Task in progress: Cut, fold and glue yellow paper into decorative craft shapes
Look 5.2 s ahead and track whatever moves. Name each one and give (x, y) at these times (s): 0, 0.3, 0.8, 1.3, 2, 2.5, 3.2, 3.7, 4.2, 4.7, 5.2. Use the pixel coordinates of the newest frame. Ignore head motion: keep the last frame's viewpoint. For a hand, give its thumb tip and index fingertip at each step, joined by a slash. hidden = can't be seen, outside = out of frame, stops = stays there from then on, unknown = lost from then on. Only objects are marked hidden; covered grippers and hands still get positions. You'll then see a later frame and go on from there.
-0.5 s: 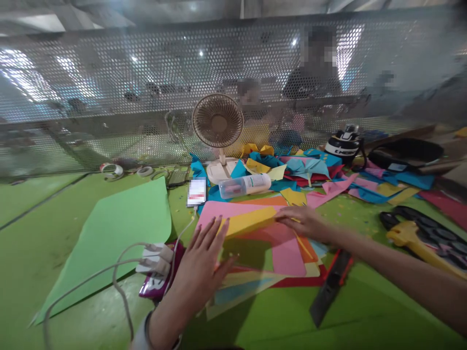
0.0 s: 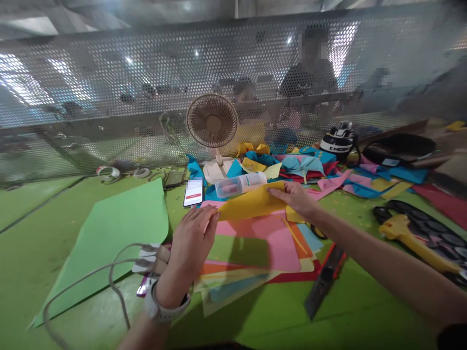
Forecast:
yellow paper sheet: (252, 203) (253, 211) (251, 238) (250, 254) (248, 246) (249, 248) (250, 245) stops
left hand: (217, 216)/(220, 211) (217, 223)/(220, 218) (210, 262)/(229, 248) (205, 273)/(219, 265) (244, 275)/(247, 278) (241, 270)/(243, 275) (238, 262)/(237, 273) (240, 257)/(237, 265) stops
right hand: (270, 191)/(263, 190) (275, 196)/(269, 196) (305, 230)/(297, 227) (294, 277)/(277, 279) (278, 256)/(273, 253) (282, 252)/(274, 228) (285, 312)/(264, 262) stops

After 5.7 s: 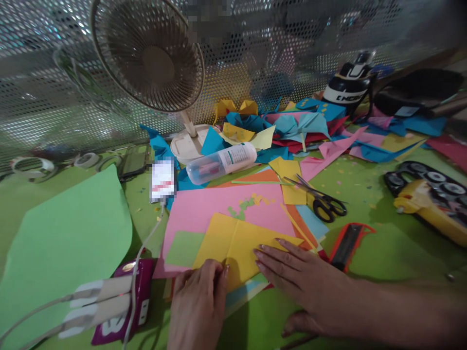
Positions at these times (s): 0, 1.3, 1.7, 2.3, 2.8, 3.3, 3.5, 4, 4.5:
yellow paper sheet: (239, 246) (230, 253) (235, 253) (241, 264) (230, 247) (237, 244) (238, 247) (238, 257) (239, 259)
left hand: (225, 270)/(223, 281) outside/(265, 277) outside/(247, 287) (238, 320)/(228, 288) (262, 281)/(256, 285) (265, 279)/(255, 291) (274, 280)/(255, 296) (237, 308)/(213, 331) (212, 280)/(199, 251)
right hand: (289, 338)/(259, 267) (294, 338)/(265, 270) (313, 314)/(291, 258) (287, 278)/(287, 258) (264, 278)/(273, 262) (273, 285)/(283, 256) (286, 273)/(299, 249) (294, 265)/(306, 246) (292, 264)/(303, 244)

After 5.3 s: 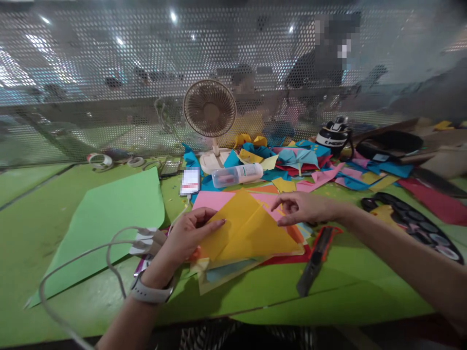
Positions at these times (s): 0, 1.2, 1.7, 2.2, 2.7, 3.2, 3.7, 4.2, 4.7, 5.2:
yellow paper sheet: (244, 227) (265, 243) (261, 228) (263, 226) (261, 227) (262, 225) (263, 225) (263, 225) (264, 225) (261, 222)
left hand: (226, 222)/(225, 222) (247, 270)/(249, 254) (238, 234)/(232, 244) (251, 251)/(254, 229) (279, 310)/(274, 249) (279, 307)/(275, 249) (279, 303)/(276, 250) unknown
right hand: (279, 226)/(273, 213) (291, 260)/(274, 245) (277, 233)/(287, 240) (276, 230)/(280, 234) (277, 231)/(282, 233) (278, 231)/(281, 230) (279, 232)/(285, 232) (278, 233)/(286, 233) (278, 233)/(285, 233) (270, 288)/(260, 241)

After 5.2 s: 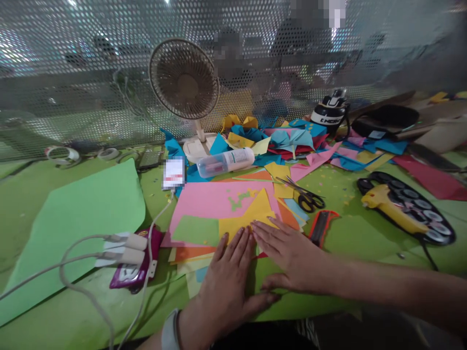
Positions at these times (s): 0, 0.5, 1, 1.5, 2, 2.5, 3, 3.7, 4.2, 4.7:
red and black utility knife: (318, 233) (318, 233) (318, 233) (318, 233) (318, 233) (318, 233) (318, 233) (318, 233) (318, 233) (317, 246)
left hand: (273, 300)/(259, 238) (247, 307)/(237, 244) (243, 309)/(234, 248) (242, 308)/(233, 248) (255, 237)/(240, 240) (264, 245)/(250, 260) (234, 247)/(215, 274) (242, 243)/(238, 216) (243, 241)/(239, 216) (242, 239)/(240, 221)
right hand: (264, 286)/(252, 235) (287, 289)/(274, 236) (236, 247)/(254, 252) (269, 245)/(291, 247) (260, 244)/(277, 242) (262, 247)/(277, 241) (262, 247)/(277, 243) (279, 219)/(288, 221) (320, 191)/(321, 194) (339, 235)/(321, 231)

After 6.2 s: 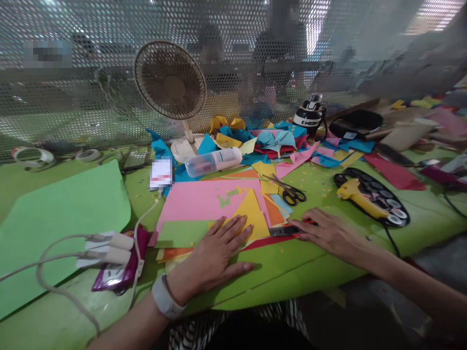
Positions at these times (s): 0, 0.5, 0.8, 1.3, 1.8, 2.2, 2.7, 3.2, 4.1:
yellow paper sheet: (250, 216) (250, 217) (249, 217) (246, 221) (242, 222) (241, 220) (241, 222) stops
red and black utility knife: (298, 229) (297, 235) (288, 237) (286, 237) (280, 238) (275, 240) (276, 244) (271, 247) (272, 249)
left hand: (251, 270)/(256, 230) (251, 272)/(256, 229) (252, 273)/(255, 228) (247, 278)/(244, 226) (238, 294)/(232, 234) (238, 294)/(233, 233) (224, 276)/(225, 231) (224, 283)/(223, 236) (221, 286)/(221, 236)
right hand: (302, 236)/(288, 222) (297, 242)/(286, 225) (291, 244)/(280, 228) (290, 244)/(279, 228) (284, 246)/(272, 232) (281, 248)/(270, 235) (283, 254)/(274, 240) (271, 253)/(266, 243) (276, 257)/(268, 248)

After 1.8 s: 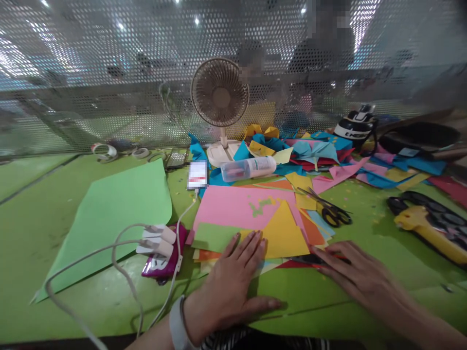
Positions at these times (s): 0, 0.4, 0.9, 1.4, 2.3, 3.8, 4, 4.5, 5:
yellow paper sheet: (282, 233) (281, 231) (282, 233) (281, 232) (284, 235) (294, 228) (294, 229) (298, 230) (286, 239)
red and black utility knife: (321, 259) (316, 260) (317, 265) (312, 266) (316, 269) (323, 264) (319, 263) (315, 264) (347, 248)
left hand: (278, 311)/(270, 244) (278, 311)/(271, 243) (264, 287)/(263, 239) (262, 295)/(260, 244) (259, 298)/(259, 244) (287, 318)/(279, 250) (288, 320)/(278, 247) (287, 318)/(277, 244) (265, 300)/(264, 244)
right hand: (328, 270)/(312, 249) (325, 270)/(310, 253) (328, 278)/(314, 259) (313, 274)/(305, 260) (322, 280)/(309, 267) (326, 273)/(315, 257) (321, 271)/(312, 255) (315, 272)/(306, 258) (355, 261)/(346, 247)

